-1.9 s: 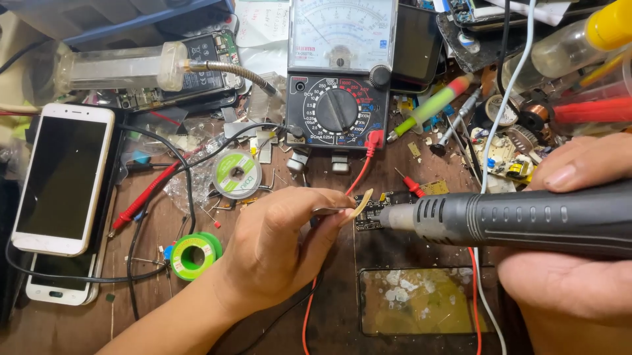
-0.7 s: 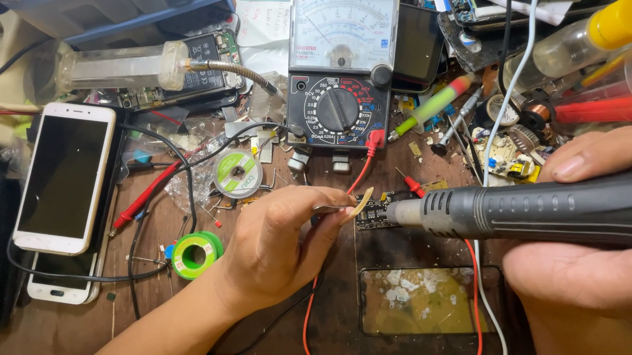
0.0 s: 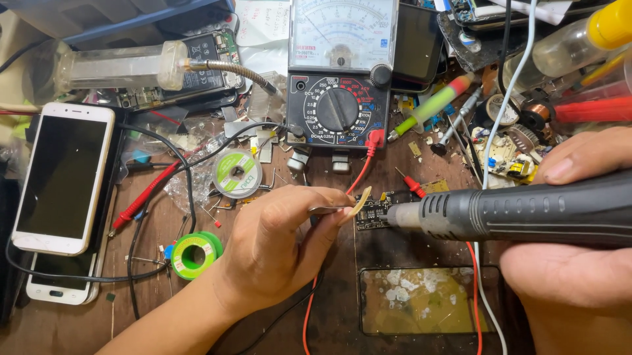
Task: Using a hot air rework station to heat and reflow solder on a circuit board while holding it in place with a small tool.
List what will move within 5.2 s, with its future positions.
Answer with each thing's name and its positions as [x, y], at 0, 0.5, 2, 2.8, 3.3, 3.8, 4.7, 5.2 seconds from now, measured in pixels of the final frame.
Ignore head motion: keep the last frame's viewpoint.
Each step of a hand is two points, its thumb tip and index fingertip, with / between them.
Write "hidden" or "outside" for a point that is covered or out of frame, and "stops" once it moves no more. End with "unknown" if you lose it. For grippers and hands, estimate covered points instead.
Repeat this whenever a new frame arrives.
black hot air gun: [510, 213] [508, 215] [505, 219] [509, 220] [510, 223] [510, 220] [508, 226] [510, 226]
right hand: [505, 275]/[549, 167] [513, 285]/[558, 170] [509, 279]/[558, 168] [512, 282]/[567, 173] outside/[569, 185] [506, 278]/[564, 173] [508, 281]/[564, 181] [624, 230]/[567, 185]

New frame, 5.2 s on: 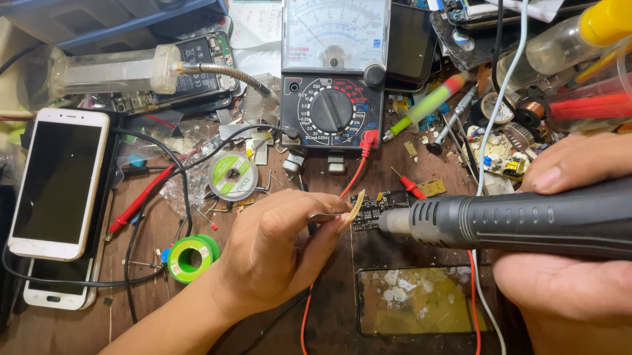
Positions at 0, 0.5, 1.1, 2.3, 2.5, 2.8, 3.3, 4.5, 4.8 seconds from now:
black hot air gun: [506, 222] [507, 217] [504, 225] [504, 221] [506, 216] [506, 217] [503, 222] [545, 219] [545, 221]
right hand: [617, 223]/[562, 180] [512, 288]/[556, 167] [501, 275]/[555, 170] [436, 183]/[448, 175] [398, 187]/[412, 176] [538, 272]/[561, 175] [509, 239]/[564, 175] outside/[521, 204] outside/[507, 194]

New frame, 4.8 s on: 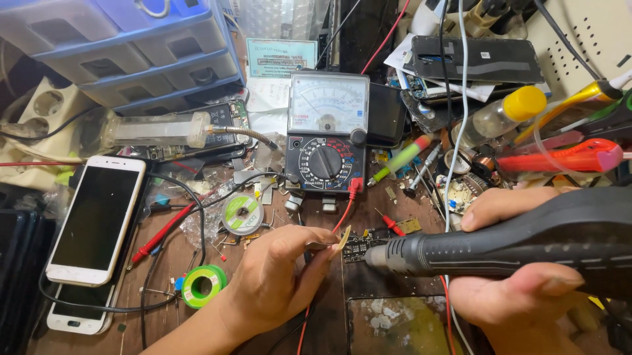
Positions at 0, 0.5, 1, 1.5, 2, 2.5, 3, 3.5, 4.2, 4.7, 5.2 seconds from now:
black hot air gun: [502, 248] [499, 242] [496, 249] [499, 248] [497, 240] [491, 245] [493, 241] [485, 244] [486, 243] [488, 240] [490, 240]
right hand: [567, 267]/[477, 225] [603, 257]/[501, 223] [611, 296]/[513, 225] [614, 276]/[508, 227] [610, 259]/[515, 214] [603, 272]/[507, 219] [603, 259]/[501, 218] [595, 278]/[513, 216] [596, 274]/[516, 216] [594, 273]/[509, 218] [596, 270]/[515, 214]

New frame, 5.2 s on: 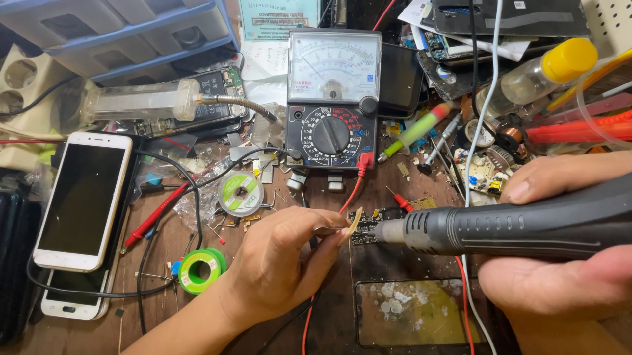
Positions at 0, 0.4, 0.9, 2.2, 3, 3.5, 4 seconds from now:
black hot air gun: [508, 229] [505, 231] [507, 230] [532, 220] [524, 229] [516, 231] [521, 216]
metal tweezers with tan strip: [337, 230] [337, 231] [335, 231] [304, 230] [319, 229] [321, 231] [313, 223]
left hand: [343, 237]/[327, 221] [342, 238]/[327, 221] [342, 239]/[324, 223] [317, 235]/[293, 222] [329, 234]/[309, 220] [331, 236]/[312, 222] [325, 230]/[301, 216]
right hand: outside/[533, 202] [631, 260]/[539, 206] outside/[538, 204] outside/[521, 182] outside/[543, 200] outside/[535, 206] outside/[518, 207]

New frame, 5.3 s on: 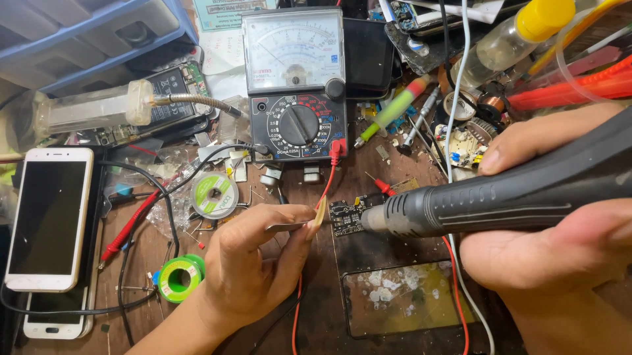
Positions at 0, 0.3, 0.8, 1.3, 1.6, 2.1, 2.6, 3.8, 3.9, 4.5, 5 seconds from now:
black hot air gun: [498, 201] [499, 204] [491, 213] [488, 203] [488, 206] [485, 201] [478, 207] [477, 207] [477, 209] [481, 203] [475, 213]
metal tweezers with tan strip: [295, 226] [292, 225] [295, 225] [299, 226] [296, 225] [304, 226] [306, 224] stops
left hand: [309, 230]/[280, 218] [308, 230]/[278, 217] [309, 230]/[280, 218] [312, 231]/[286, 219] [310, 228]/[281, 217] [317, 231]/[290, 217] stops
right hand: [631, 213]/[503, 169] [625, 244]/[491, 184] outside/[498, 175] [620, 222]/[521, 169] [611, 215]/[508, 177] [631, 219]/[529, 166] [597, 221]/[513, 172] [600, 210]/[506, 173] [600, 219]/[509, 174] [600, 208]/[522, 175] [580, 227]/[512, 190]

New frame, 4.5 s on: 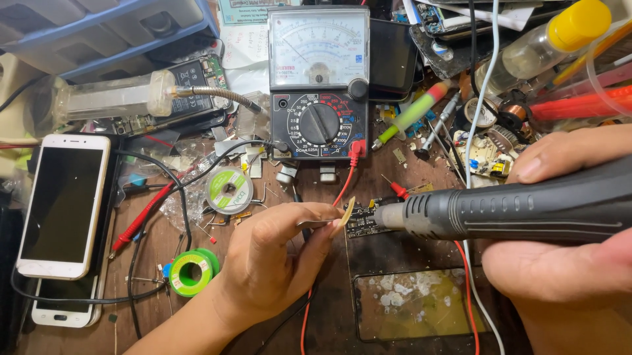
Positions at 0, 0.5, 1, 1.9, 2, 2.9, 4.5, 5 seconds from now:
right hand: outside/[547, 184] [618, 240]/[536, 199] outside/[547, 184] outside/[543, 189] outside/[550, 188] unknown

